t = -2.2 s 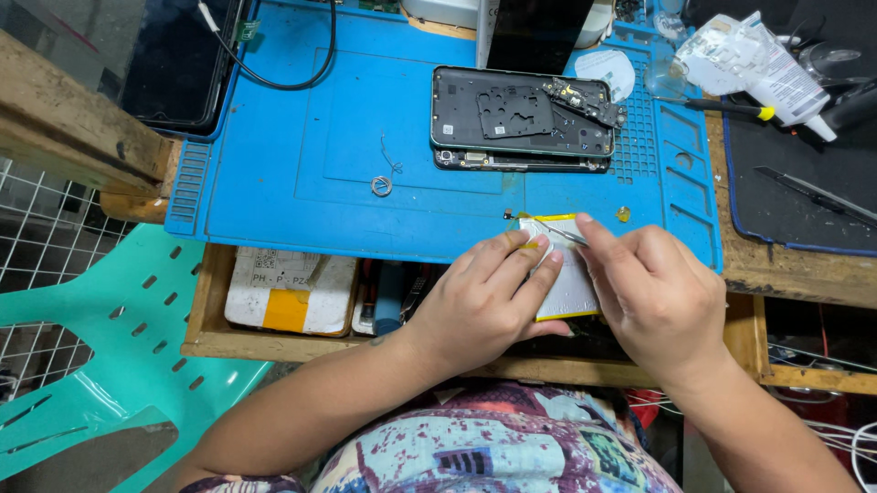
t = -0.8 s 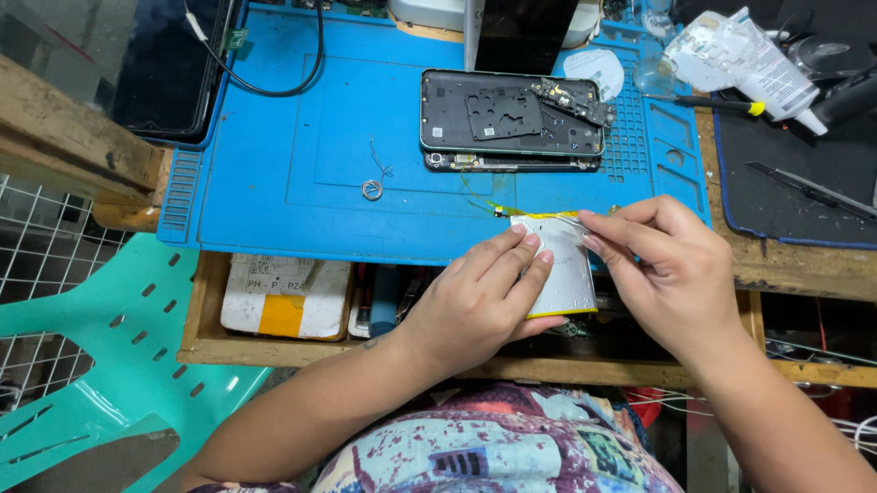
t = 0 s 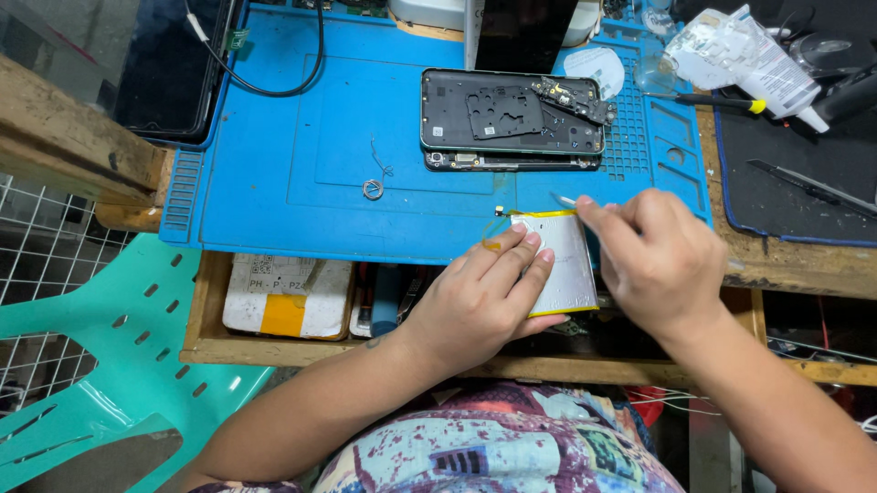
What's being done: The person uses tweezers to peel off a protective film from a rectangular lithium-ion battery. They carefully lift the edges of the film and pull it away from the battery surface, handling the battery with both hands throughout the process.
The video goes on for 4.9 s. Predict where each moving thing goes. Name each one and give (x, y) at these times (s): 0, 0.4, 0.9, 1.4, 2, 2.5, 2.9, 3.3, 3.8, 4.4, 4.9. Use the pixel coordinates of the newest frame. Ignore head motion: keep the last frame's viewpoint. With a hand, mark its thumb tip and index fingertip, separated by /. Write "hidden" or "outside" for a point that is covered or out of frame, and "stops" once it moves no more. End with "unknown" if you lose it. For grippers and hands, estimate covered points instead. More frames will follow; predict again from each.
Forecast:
silver phone battery with yellow tape edges: (555, 264) (556, 264) (555, 262) (558, 255) (558, 260) (563, 256) (561, 265) (563, 268) (577, 262) (567, 256) (566, 260)
curved metal tweezers: (603, 218) (604, 241) (621, 238) (615, 231) (623, 286) (626, 282) (628, 283) (626, 287) (642, 280) (617, 295) (629, 286)
left hand: (555, 318)/(543, 252) (553, 320)/(544, 254) (554, 318)/(542, 252) (560, 327)/(545, 245) (510, 230)/(511, 220) (530, 220)/(528, 212) (541, 233)/(541, 218) (535, 229)/(541, 212) (562, 216)/(569, 190) (567, 201)/(561, 197) (569, 217)/(560, 205)
right hand: (602, 218)/(582, 204) (584, 240)/(572, 214) (588, 232)/(566, 217) (590, 234)/(593, 205) (577, 285)/(597, 247) (579, 285)/(596, 227) (585, 288)/(588, 242) (583, 290)/(579, 249) (598, 283)/(588, 246) (578, 286)/(584, 246) (587, 284)/(583, 245)

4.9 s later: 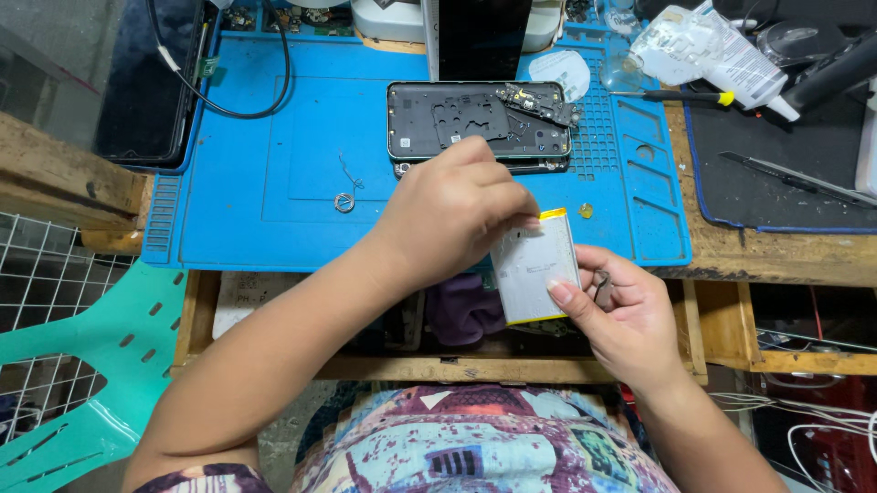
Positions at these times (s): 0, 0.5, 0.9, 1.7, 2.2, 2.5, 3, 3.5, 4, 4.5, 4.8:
silver phone battery with yellow tape edges: (534, 267) (536, 272) (538, 269) (536, 266) (534, 269) (524, 267) (535, 273) (533, 271) (529, 236) (514, 247) (514, 248)
curved metal tweezers: (602, 290) (601, 291) (606, 292) (602, 294) (591, 296) (587, 294) (594, 315) (583, 334) (538, 319) (594, 251) (586, 257)
left hand: (529, 225)/(520, 214) (538, 196)/(543, 203) (540, 234)/(548, 214) (546, 200)/(547, 204) (542, 233)/(544, 216) (543, 207)/(537, 211) (553, 240)/(553, 225) (552, 222)/(550, 217) (511, 239)/(537, 247) (499, 254)/(515, 220) (497, 256)/(506, 231)
right hand: (559, 290)/(555, 251) (558, 290)/(559, 254) (562, 293)/(560, 255) (557, 288)/(557, 254) (551, 292)/(552, 255) (546, 292)/(546, 254) (547, 298)/(561, 262) (544, 296)/(558, 264) (496, 311)/(515, 257) (590, 264)/(603, 248) (574, 263)/(587, 253)

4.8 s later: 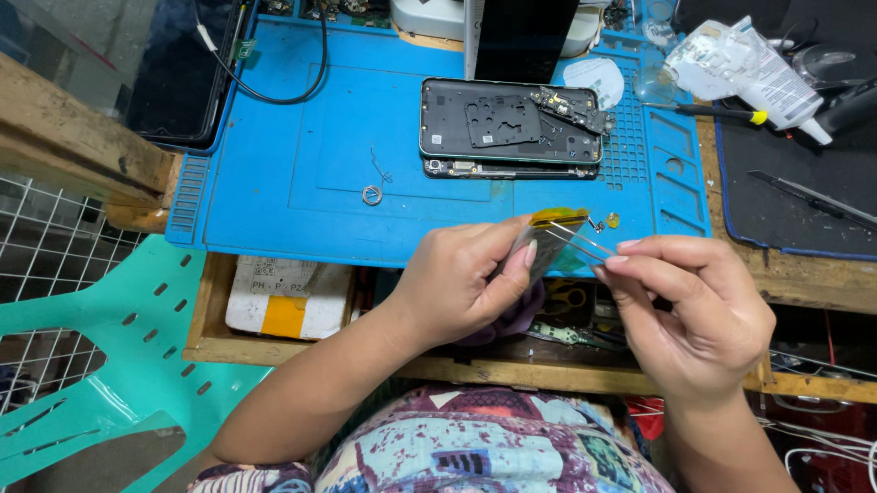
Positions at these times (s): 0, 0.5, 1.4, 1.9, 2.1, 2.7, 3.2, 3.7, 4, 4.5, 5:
silver phone battery with yellow tape edges: (547, 246) (558, 252) (559, 250) (561, 312) (539, 265) (536, 256) (540, 262) (538, 262) (538, 262) (541, 267) (542, 224)
curved metal tweezers: (619, 260) (621, 263) (624, 262) (655, 322) (652, 329) (637, 323) (621, 322) (622, 322) (621, 321) (632, 329) (642, 324)
left hand: (529, 254)/(538, 230) (537, 258)/(565, 219) (539, 251)/(562, 209) (544, 308)/(583, 321) (529, 272)/(565, 292) (531, 275)/(555, 290) (533, 283)/(551, 300) (547, 293)/(547, 305) (538, 289)/(551, 303) (551, 284)/(562, 299) (519, 228)/(537, 209)
right hand: (606, 265)/(623, 256) (610, 268)/(626, 265) (615, 265)/(633, 260) (655, 325)/(678, 314) (654, 331)/(678, 319) (632, 327)/(651, 313) (633, 324)/(636, 313) (643, 328)/(639, 314) (657, 326)/(624, 311) (645, 345)/(642, 321) (645, 321)/(634, 312)

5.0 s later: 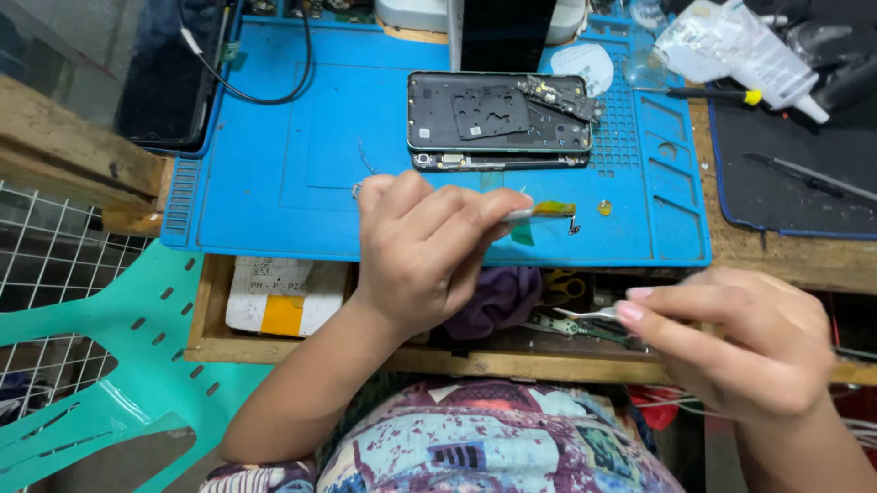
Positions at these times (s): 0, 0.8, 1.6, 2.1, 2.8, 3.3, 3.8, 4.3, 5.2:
silver phone battery with yellow tape edges: (528, 215) (536, 231) (528, 245) (531, 240) (531, 243) (533, 235) (527, 238) stops
curved metal tweezers: (633, 315) (608, 172) (604, 162) (633, 206) (627, 220) (606, 169) (614, 218) (612, 217) (593, 220)
left hand: (504, 220)/(521, 200) (512, 230)/(515, 200) (514, 225)/(524, 202) (514, 230)/(517, 199) (527, 216)/(530, 189) (527, 209)/(533, 166) (523, 209)/(529, 159) (520, 207)/(526, 159) (518, 202)/(526, 170)
right hand: (637, 312)/(625, 303) (558, 212)/(558, 191) (558, 192)/(551, 177) (589, 222)/(588, 202) (618, 222)/(583, 198) (592, 208)/(586, 158) (605, 220)/(609, 209) (603, 227)/(599, 214) (585, 231)/(565, 217)

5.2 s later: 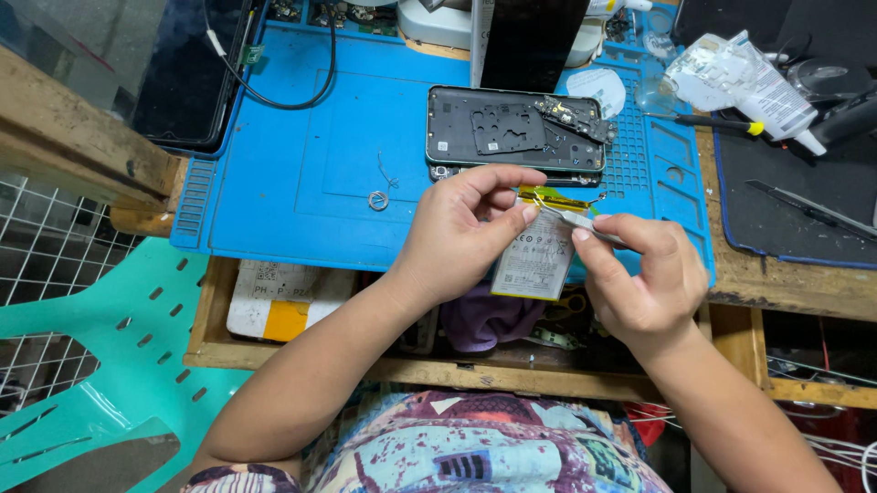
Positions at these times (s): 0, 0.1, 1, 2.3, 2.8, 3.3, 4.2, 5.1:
curved metal tweezers: (606, 233) (606, 233) (615, 212) (638, 210) (595, 222) (591, 213) (620, 196) (643, 159)
left hand: (533, 212)/(541, 182) (533, 212)/(542, 183) (534, 211)/(539, 190) (535, 207)/(538, 198) (540, 214)/(546, 203) (539, 217)/(547, 197) (544, 215)/(541, 210) (530, 207)/(534, 188)
right hand: (596, 243)/(579, 229) (595, 242)/(578, 231) (583, 209)/(601, 180) (617, 233)/(597, 200) (588, 238)/(570, 209) (586, 229)/(573, 202) (592, 216)/(588, 207) (633, 193)/(630, 139)

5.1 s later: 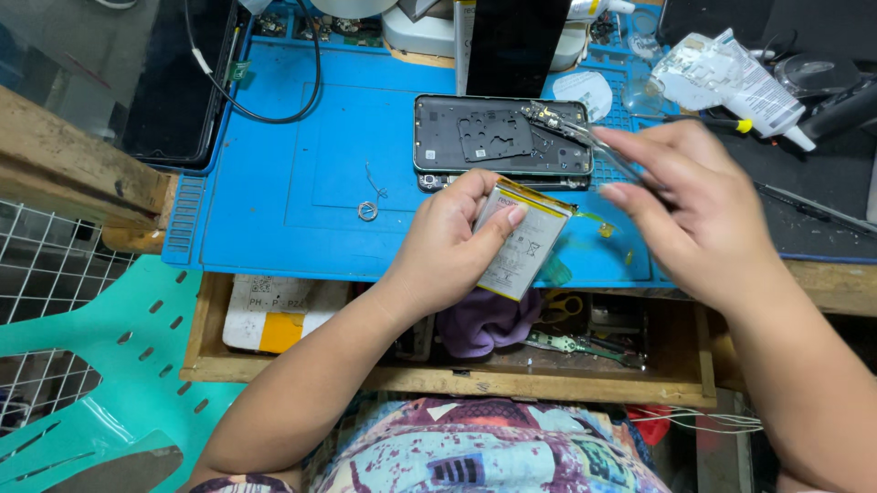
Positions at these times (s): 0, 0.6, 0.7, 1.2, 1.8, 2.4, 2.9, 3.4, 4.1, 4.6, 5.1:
curved metal tweezers: (623, 164) (640, 233) (641, 237) (638, 249) (644, 247) (650, 236) (644, 222) (613, 211) (638, 222) (629, 232) (629, 230)
left hand: (517, 214)/(521, 195) (540, 231)/(520, 190) (545, 247)/(526, 193) (545, 278)/(524, 186) (540, 279)/(525, 190) (538, 280)/(522, 182) (539, 283)/(517, 171) (539, 282)/(511, 164) (540, 277)/(520, 185) stops
right hand: (615, 198)/(610, 145) (637, 240)/(644, 231) (633, 238)/(644, 231) (625, 254)/(629, 242) (623, 262)/(612, 245) (611, 249)/(598, 233) (601, 242)/(590, 222) (594, 222)/(583, 213) (599, 229)/(579, 215) (593, 236)/(590, 221) (593, 233)/(593, 215)

